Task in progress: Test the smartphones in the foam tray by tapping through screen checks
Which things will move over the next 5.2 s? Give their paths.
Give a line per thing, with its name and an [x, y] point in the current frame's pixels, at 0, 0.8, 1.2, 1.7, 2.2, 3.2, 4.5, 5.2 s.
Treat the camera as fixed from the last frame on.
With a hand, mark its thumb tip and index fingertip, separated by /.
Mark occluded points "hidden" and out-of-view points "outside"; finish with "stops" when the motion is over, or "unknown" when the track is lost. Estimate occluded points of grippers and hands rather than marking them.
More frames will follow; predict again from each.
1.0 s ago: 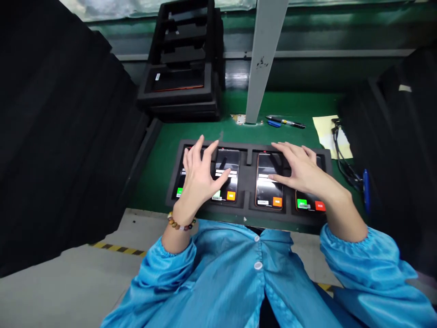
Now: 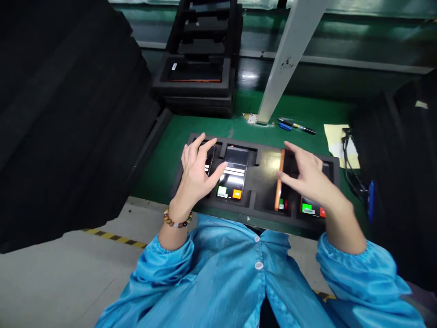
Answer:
left hand: [224, 164]/[216, 140] [185, 169]/[182, 153] [188, 181]/[181, 160] [195, 164]/[189, 148] [196, 161]/[191, 145] [193, 157]/[187, 143] [249, 157]/[260, 144] [252, 161]/[259, 140]
right hand: [277, 173]/[284, 144] [271, 217]/[262, 196] [244, 209]/[232, 191] [330, 204]/[321, 193] [287, 195]/[274, 181] [336, 199]/[334, 183] [328, 182]/[327, 179] [280, 175]/[283, 165]

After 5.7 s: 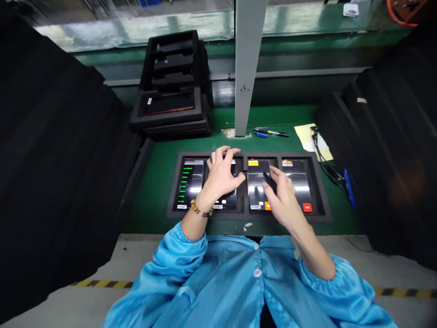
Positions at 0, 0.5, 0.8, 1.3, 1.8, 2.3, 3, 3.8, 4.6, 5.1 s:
left hand: [239, 174]/[240, 153] [226, 166]/[230, 149] [224, 166]/[227, 150] [182, 178]/[175, 168] [187, 181]/[192, 177] [205, 182]/[212, 176] [251, 173]/[257, 165] [199, 181]/[207, 176] [175, 197]/[184, 189] [179, 188]/[178, 170]
right hand: [268, 183]/[271, 170] [307, 184]/[307, 178] [307, 183]/[307, 174] [319, 193]/[313, 179] [313, 190]/[301, 182] [306, 181]/[297, 169] [318, 197]/[306, 185] [281, 204]/[267, 194] [244, 202]/[230, 193] [246, 201]/[232, 190]

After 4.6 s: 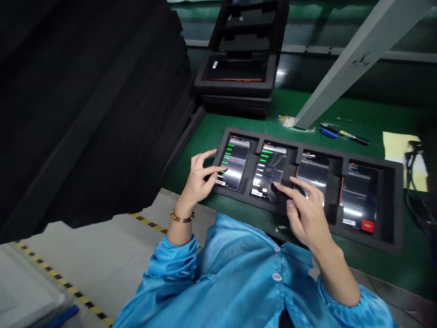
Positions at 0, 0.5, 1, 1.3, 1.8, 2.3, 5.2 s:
left hand: [216, 171]/[226, 167] [222, 164]/[225, 146] [230, 160]/[222, 138] [227, 174]/[222, 142] [228, 154]/[221, 142] [229, 154]/[221, 142] [221, 97]/[216, 94]

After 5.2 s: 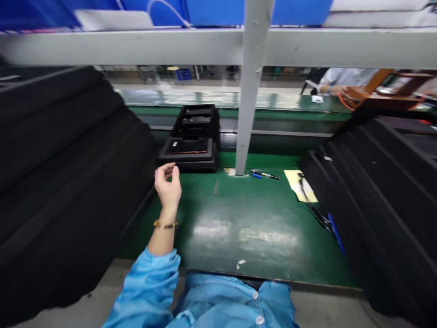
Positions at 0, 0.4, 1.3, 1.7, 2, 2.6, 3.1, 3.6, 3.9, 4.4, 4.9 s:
black foam tray: [194, 130] [192, 133] [239, 218] stops
orange-edged smartphone: [189, 146] [189, 149] [288, 238] [285, 220] stops
dark blue smartphone: hidden hidden [194, 197] [193, 218] [194, 218] [194, 217] [170, 217] [167, 223] [221, 217] stops
orange-edged smartphone with two stickers: hidden hidden [219, 210] [222, 220] [222, 220] [222, 220] [216, 220] [189, 218] [194, 213] stops
left hand: [177, 167]/[175, 164] [169, 158]/[165, 156] [169, 204]/[175, 205] [185, 221]/[180, 213] [205, 214]/[202, 199] [205, 213]/[201, 199] [171, 206]/[169, 197] [169, 210]/[170, 198] [229, 211]/[223, 196] [228, 214]/[219, 197] [231, 218]/[220, 197]

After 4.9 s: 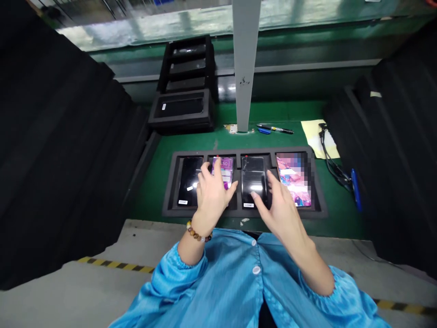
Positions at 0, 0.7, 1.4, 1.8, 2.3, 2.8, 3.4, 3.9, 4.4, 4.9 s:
orange-edged smartphone: [294, 180] [294, 180] [296, 182] [296, 195] stops
dark blue smartphone: [222, 180] [224, 191] [220, 188] stops
black smartphone: [255, 182] [256, 191] [254, 188] stops
left hand: [233, 180]/[219, 159] [230, 190]/[219, 167] [224, 194]/[222, 177] [223, 198]/[221, 183] [220, 180]/[219, 166] [174, 179]/[174, 171] [202, 186]/[205, 177] [207, 191]/[210, 184] [239, 204]/[246, 193] [244, 191]/[251, 179]
right hand: [253, 194]/[265, 169] [263, 195]/[267, 174] [287, 188]/[314, 167] [312, 215]/[306, 201] [325, 191]/[317, 173] unknown

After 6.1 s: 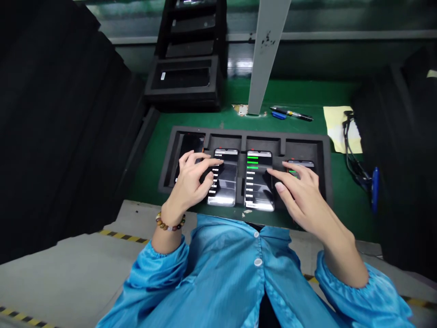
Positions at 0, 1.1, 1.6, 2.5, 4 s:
orange-edged smartphone: [303, 187] [303, 187] [303, 187] [303, 187] [308, 194]
bundle of black cables: [352, 151] [352, 151] [352, 151] [352, 151] [415, 296]
left hand: [211, 173]/[222, 165] [206, 178]/[218, 171] [204, 177]/[214, 172] [200, 182]/[211, 175] [319, 185]/[319, 180]
right hand: [278, 188]/[267, 174] [277, 190]/[263, 179] [324, 205]/[307, 191] [333, 195]/[325, 174] [400, 287]/[386, 271]

